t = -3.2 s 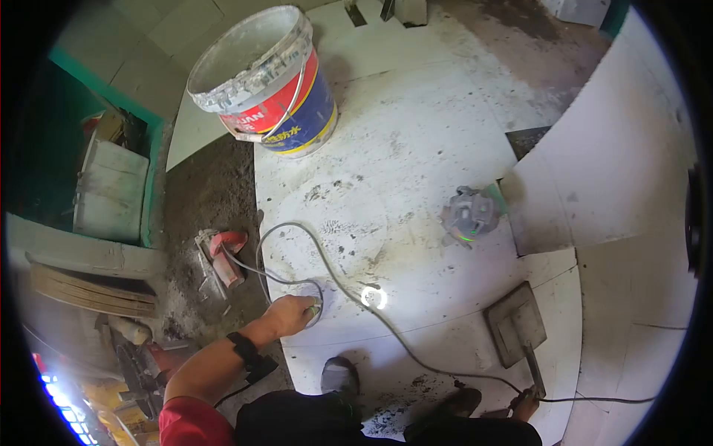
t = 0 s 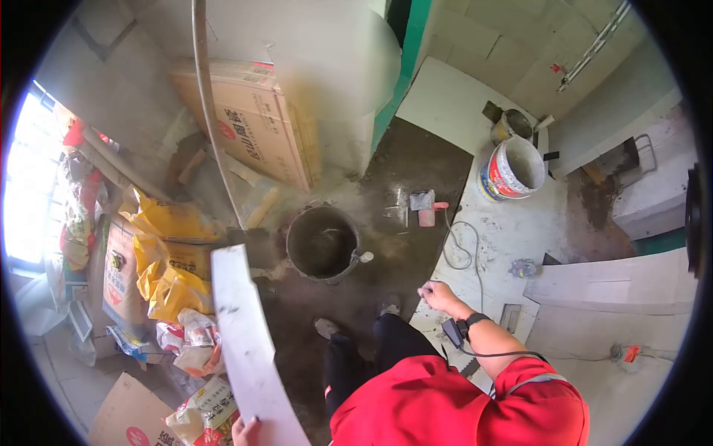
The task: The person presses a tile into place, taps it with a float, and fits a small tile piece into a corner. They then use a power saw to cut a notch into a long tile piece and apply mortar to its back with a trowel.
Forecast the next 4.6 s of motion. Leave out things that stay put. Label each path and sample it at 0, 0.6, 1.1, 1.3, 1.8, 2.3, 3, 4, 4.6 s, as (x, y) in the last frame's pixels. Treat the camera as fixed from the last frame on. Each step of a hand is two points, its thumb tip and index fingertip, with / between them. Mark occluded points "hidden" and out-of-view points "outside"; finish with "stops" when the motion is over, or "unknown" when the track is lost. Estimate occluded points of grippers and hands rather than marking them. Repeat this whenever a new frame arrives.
long white tile piece: (250, 346) (382, 269) (419, 241) (408, 243) (401, 253) stops
power saw with red handle: (426, 206) (426, 206) (426, 206) (426, 206) (425, 208) (419, 199) (414, 212) stops
left hand: (254, 418)/(258, 415) (375, 275)/(379, 281) (417, 254)/(417, 255) (410, 268)/(410, 274) (404, 273)/(410, 280) (404, 279)/(408, 290) stops
right hand: (419, 292)/(422, 297) (476, 290)/(474, 294) (474, 207)/(474, 213) (459, 199)/(458, 203) (440, 203)/(437, 204) (428, 181)/(422, 187) (423, 196)/(415, 201) stops

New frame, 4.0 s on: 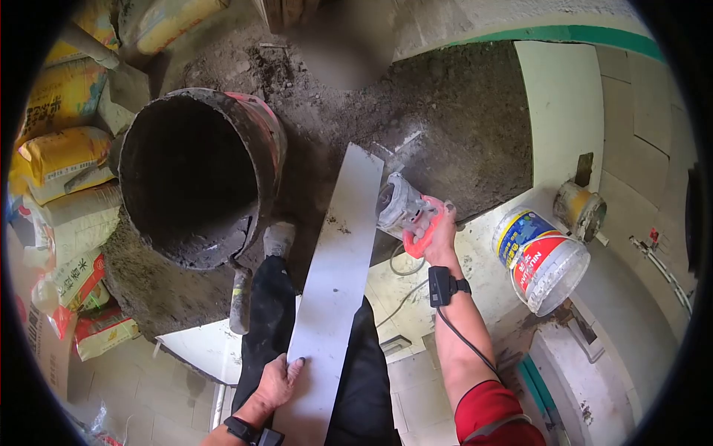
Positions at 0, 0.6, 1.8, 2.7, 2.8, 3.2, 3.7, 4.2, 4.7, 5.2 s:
long white tile piece: (332, 290) (333, 295) (333, 295) (330, 297) (330, 298) (330, 300) (329, 307) (326, 310) stops
power saw with red handle: (408, 213) (409, 218) (409, 226) (408, 240) (409, 242) (407, 250) (404, 265) (401, 278) (397, 297) (395, 314)
right hand: (446, 204)/(424, 198) (447, 207)/(424, 201) (445, 215)/(424, 207) (451, 229)/(426, 224) (449, 231)/(425, 226) (448, 239)/(423, 234) (450, 257)/(425, 251) (447, 273)/(421, 264) (444, 291)/(421, 281) (444, 311)/(419, 300)

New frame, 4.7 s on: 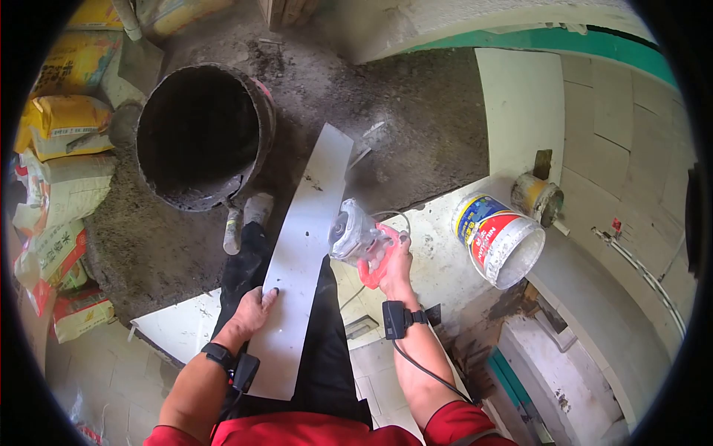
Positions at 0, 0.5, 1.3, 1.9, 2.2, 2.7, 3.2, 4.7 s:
power saw with red handle: (362, 239) (361, 252) (365, 237) (373, 194) (372, 186) (370, 186) (369, 188) (368, 201)
right hand: (401, 235)/(382, 226) (402, 251)/(380, 243) (403, 236)/(384, 229) (404, 193)/(388, 184) (401, 185)/(388, 175) (402, 180)/(384, 173) (402, 179)/(382, 175) (404, 193)/(383, 188)

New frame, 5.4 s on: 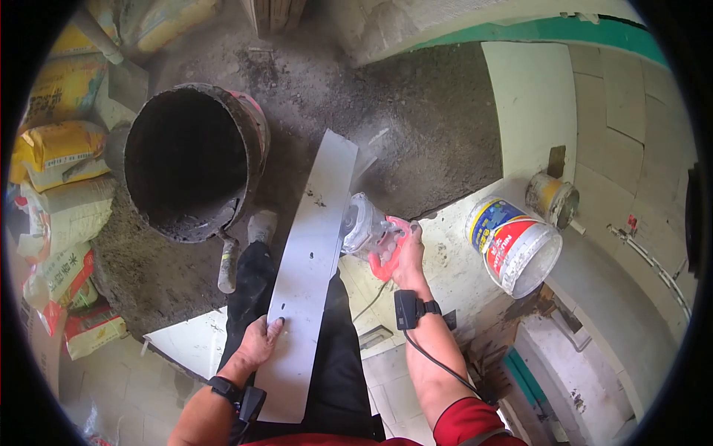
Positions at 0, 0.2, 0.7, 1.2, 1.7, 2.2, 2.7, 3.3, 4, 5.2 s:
power saw with red handle: (372, 232) (372, 233) (372, 241) (371, 252) (370, 268) (369, 280) (370, 270) (380, 222) (378, 201) (373, 242)
right hand: (413, 224)/(390, 219) (413, 224)/(390, 221) (413, 232)/(391, 228) (413, 246)/(391, 241) (414, 265)/(391, 265) (413, 278)/(387, 270) (415, 270)/(389, 261) (417, 215)/(396, 210) (412, 187)/(392, 186) (413, 235)/(392, 230)

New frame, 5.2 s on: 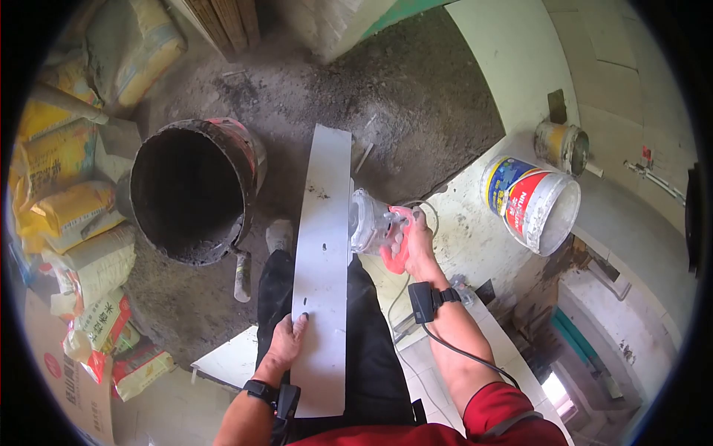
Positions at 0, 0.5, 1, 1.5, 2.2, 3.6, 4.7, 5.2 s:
power saw with red handle: (379, 226) (377, 235) (378, 243) (377, 249) (378, 258) (430, 258) (384, 281) (381, 285)
right hand: (417, 211)/(395, 211) (415, 219)/(395, 221) (419, 226)/(396, 229) (417, 234)/(394, 236) (420, 247)/(395, 246) (470, 255)/(448, 246) (427, 261)/(399, 263) (425, 266)/(397, 268)

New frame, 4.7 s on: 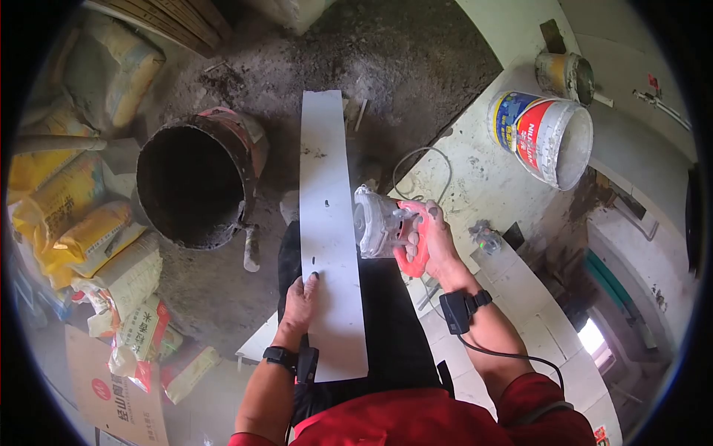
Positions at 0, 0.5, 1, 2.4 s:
power saw with red handle: (389, 229) (387, 234) (389, 240) (402, 265)
right hand: (430, 202)/(403, 208) (428, 207)/(401, 214) (426, 213)/(402, 221) (429, 249)/(406, 247)

